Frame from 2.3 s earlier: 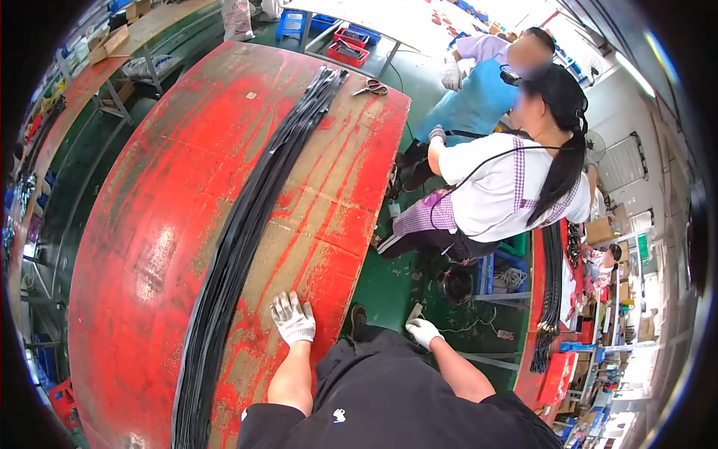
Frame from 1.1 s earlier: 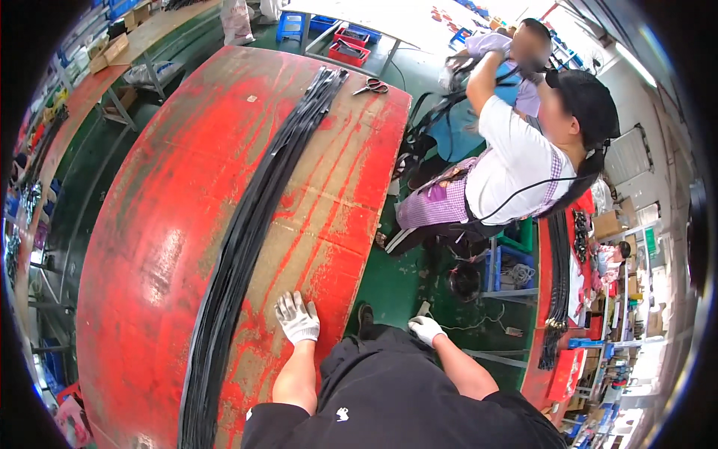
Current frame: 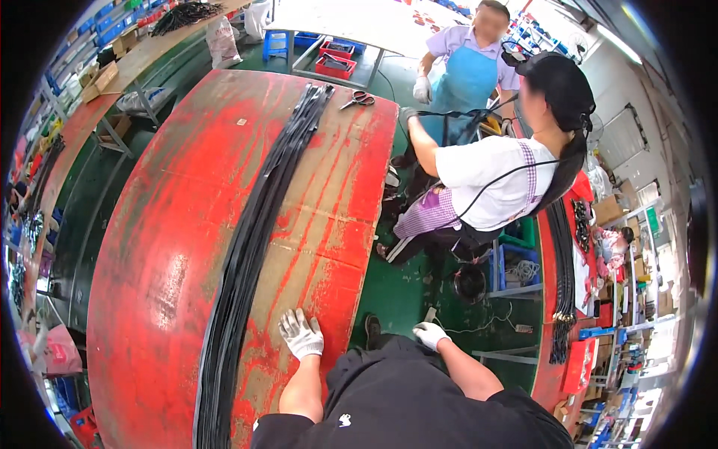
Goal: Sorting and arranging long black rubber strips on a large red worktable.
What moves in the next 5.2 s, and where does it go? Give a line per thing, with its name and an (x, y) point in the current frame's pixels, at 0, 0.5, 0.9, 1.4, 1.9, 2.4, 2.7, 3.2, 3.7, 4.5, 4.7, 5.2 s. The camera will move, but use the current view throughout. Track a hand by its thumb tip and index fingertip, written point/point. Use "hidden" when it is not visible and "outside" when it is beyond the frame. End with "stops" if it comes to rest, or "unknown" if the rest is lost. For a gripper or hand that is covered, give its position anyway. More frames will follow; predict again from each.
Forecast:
long black rubber strip: hidden hidden hidden hidden hidden hidden hidden (427, 143) (427, 143) (323, 341) (293, 316) (339, 393)
left hand: (313, 320)/(298, 310) (313, 320)/(299, 310) (313, 319)/(298, 309) (313, 319)/(298, 310) (306, 321)/(292, 314) (324, 372)/(309, 371) (329, 398)/(314, 399) (323, 378)/(307, 376) (356, 363)/(346, 352) (284, 426)/(298, 429) outside outside
right hand: (414, 331)/(416, 329) (415, 330)/(417, 328) (415, 330)/(416, 328) (418, 330)/(419, 328) (421, 317)/(419, 313) (427, 331)/(426, 329) (422, 328)/(422, 326) (417, 332)/(417, 331) (422, 296)/(420, 289) (412, 335)/(405, 335) (424, 297)/(413, 306) (422, 264)/(394, 274)

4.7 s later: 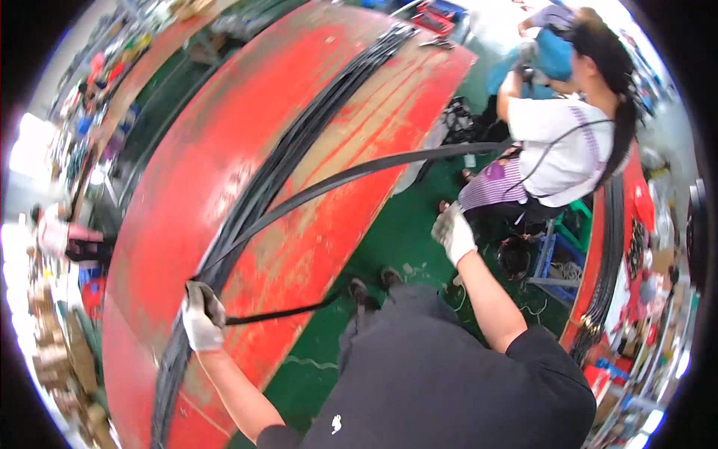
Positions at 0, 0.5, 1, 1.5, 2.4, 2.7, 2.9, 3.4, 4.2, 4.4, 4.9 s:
long black rubber strip: (325, 185) (331, 240) (396, 234) (389, 272) (379, 264) (398, 192) (365, 205) (436, 168) (366, 168) (366, 190) (339, 215)
left hand: (188, 284)/(204, 297) (150, 402)/(172, 407) (219, 400)/(220, 397) (291, 360)/(294, 363) (276, 367)/(276, 367) (283, 362)/(270, 366) (324, 292)/(312, 277) (466, 204)/(459, 202) (370, 225)/(379, 237) (356, 239)/(367, 248) (344, 253)/(345, 251)
right hand: (452, 204)/(439, 213) (455, 166)/(426, 166) (460, 162)/(452, 161) (459, 182)/(450, 182) (439, 188)/(431, 190) (383, 235)/(375, 240) (352, 294)/(356, 290) (342, 341)/(337, 338) (383, 190)/(359, 203) (365, 222)/(342, 229) (355, 185)/(335, 209)

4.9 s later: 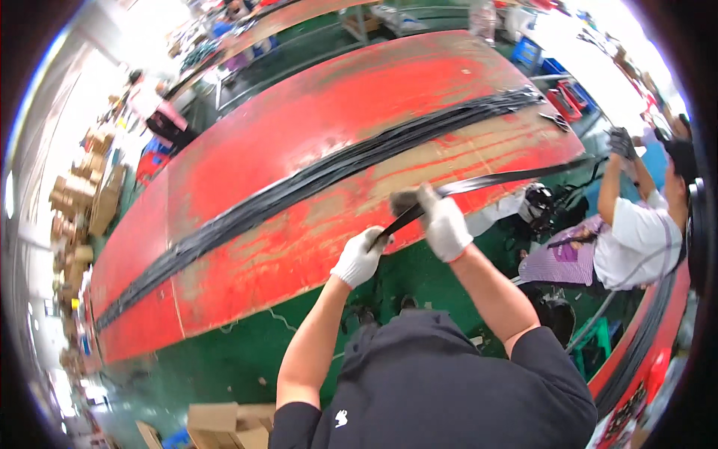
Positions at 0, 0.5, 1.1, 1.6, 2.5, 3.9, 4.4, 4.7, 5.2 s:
long black rubber strip: (402, 221) (377, 214) (409, 197) (402, 214) (222, 263) (193, 285) (128, 330) (181, 307) (132, 319)
left hand: (385, 240)/(387, 240) (327, 257)/(334, 263) (317, 260)/(335, 266) (272, 239)/(281, 217) (125, 336)/(130, 328) unknown
right hand: (425, 185)/(399, 196) (450, 139)/(426, 141) (337, 200)/(320, 205) (315, 215)/(297, 220) (451, 95)/(430, 93) (255, 168)/(250, 167) (212, 227)/(208, 229) (199, 266)/(195, 262) (169, 293)/(168, 290)

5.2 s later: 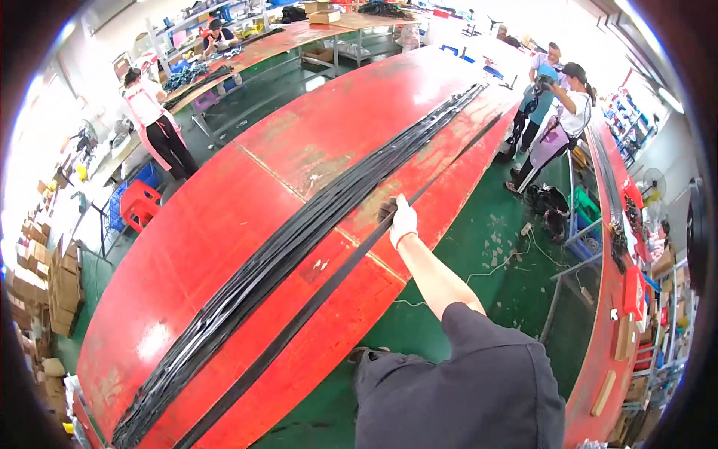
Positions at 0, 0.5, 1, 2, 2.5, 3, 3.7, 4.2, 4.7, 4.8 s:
long black rubber strip: (317, 301) (189, 440) outside outside outside outside outside outside outside outside
right hand: (404, 196)/(393, 200) (256, 357)/(249, 362) (282, 243)/(273, 245) (221, 373)/(214, 374) (152, 429)/(158, 425) outside outside outside outside outside

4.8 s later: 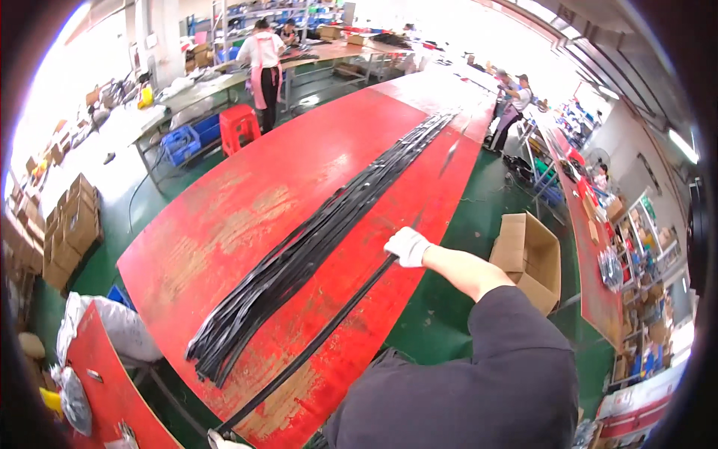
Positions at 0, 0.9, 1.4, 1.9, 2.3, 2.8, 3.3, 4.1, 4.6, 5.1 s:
long black rubber strip: (350, 306) (373, 287) (388, 264) (378, 257) (385, 270) (375, 276) (365, 298) (289, 412) (288, 416) (386, 291)
left hand: (209, 431)/(211, 428) (253, 413)/(255, 411) (274, 399)/(270, 395) (264, 388)/(270, 391) (281, 387)/(281, 383) (267, 392)/(272, 393) (276, 388)/(278, 390) (263, 440)/(266, 445) (264, 443)/(265, 446) (258, 447)/outside
right hand: (396, 258)/(395, 255) (326, 350)/(328, 347) (331, 339)/(337, 335) (327, 327)/(327, 323) (332, 330)/(339, 327) (325, 347)/(321, 338) (321, 352)/(323, 350) (293, 401)/(298, 395) (291, 406)/(297, 399) (295, 372)/(291, 364)

